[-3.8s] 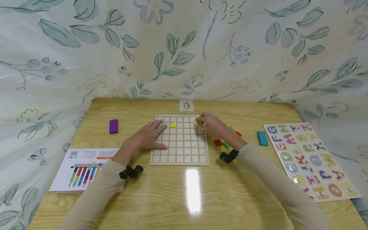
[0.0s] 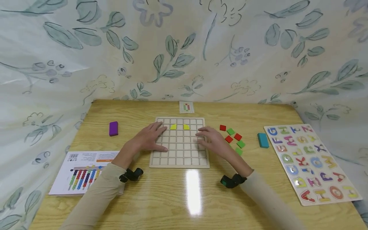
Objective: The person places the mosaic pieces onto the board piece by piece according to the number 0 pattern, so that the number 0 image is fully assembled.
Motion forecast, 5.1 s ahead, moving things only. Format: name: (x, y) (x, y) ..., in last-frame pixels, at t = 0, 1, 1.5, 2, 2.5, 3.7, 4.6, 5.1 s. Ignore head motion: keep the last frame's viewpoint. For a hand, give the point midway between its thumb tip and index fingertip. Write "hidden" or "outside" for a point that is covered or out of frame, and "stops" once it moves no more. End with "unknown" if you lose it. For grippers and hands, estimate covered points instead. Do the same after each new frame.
red square mosaic piece: (238, 137) (238, 137) (237, 139) (238, 138) (238, 138) (180, 125) stops
right hand: (198, 138) (239, 140) (239, 140) (239, 139) (240, 139) (179, 127) (180, 128) (191, 129)

